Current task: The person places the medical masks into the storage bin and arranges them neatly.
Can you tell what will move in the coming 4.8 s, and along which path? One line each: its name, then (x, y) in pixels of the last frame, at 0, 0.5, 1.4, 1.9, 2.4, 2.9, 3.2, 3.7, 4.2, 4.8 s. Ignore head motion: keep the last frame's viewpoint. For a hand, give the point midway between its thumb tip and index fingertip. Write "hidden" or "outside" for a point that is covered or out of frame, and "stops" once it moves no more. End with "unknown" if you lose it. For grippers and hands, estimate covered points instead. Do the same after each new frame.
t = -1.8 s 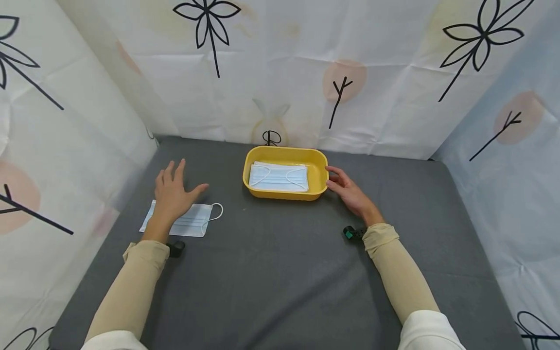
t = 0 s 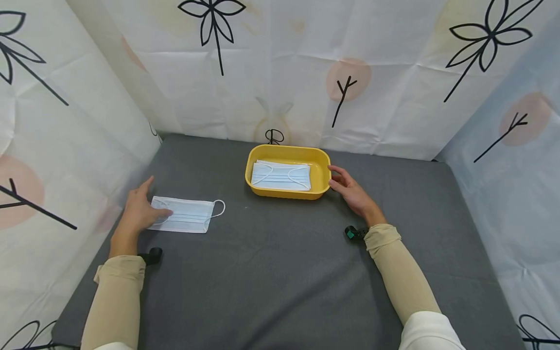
light blue medical mask: (179, 215) (181, 215) (183, 208) (185, 197) (191, 185) (204, 175) (214, 169) (237, 166) (255, 162) (275, 163)
left hand: (157, 194) (160, 198) (167, 196) (167, 190) (171, 179) (185, 169) (195, 163) (218, 157) (237, 154) (257, 153)

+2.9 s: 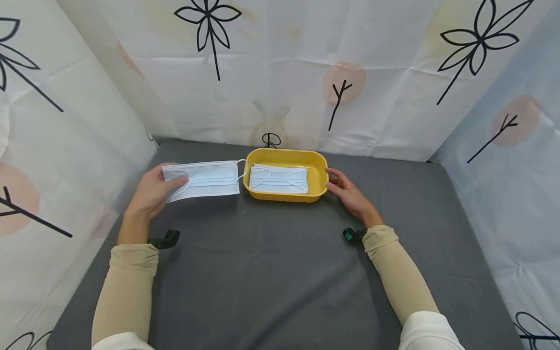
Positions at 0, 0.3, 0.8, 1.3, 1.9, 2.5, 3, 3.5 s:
light blue medical mask: (202, 180) (213, 174) (235, 170) (253, 166) (272, 166) (282, 174) (282, 175) hidden
left hand: (182, 174) (193, 167) (215, 161) (235, 157) (255, 157) (265, 161) (263, 161) unknown

